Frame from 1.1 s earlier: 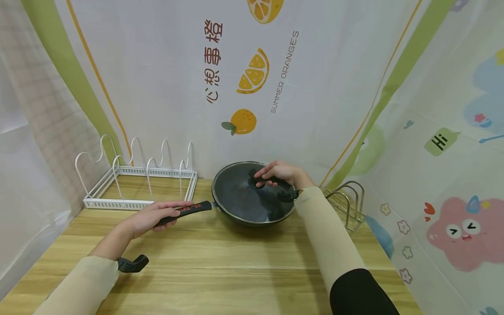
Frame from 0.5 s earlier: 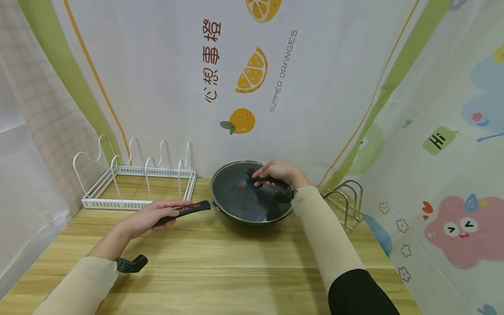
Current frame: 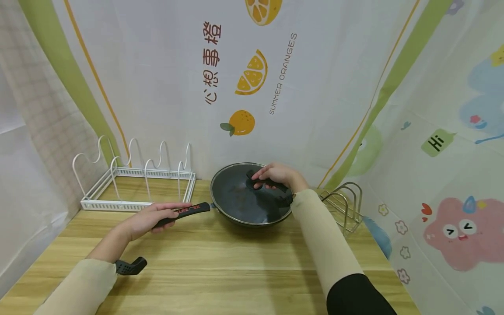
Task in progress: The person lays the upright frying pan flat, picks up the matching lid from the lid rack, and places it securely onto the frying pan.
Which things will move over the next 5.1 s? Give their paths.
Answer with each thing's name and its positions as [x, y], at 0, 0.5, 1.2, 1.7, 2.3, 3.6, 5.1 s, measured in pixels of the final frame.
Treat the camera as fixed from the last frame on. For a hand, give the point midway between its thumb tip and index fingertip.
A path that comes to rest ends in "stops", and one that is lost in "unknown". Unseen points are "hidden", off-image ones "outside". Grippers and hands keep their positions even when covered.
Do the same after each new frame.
left hand: [181, 211] [182, 211] [181, 210] [181, 211] [180, 211] [193, 208] [222, 219]
right hand: [252, 179] [253, 179] [260, 174] [270, 179] [285, 183] [296, 203] [288, 222]

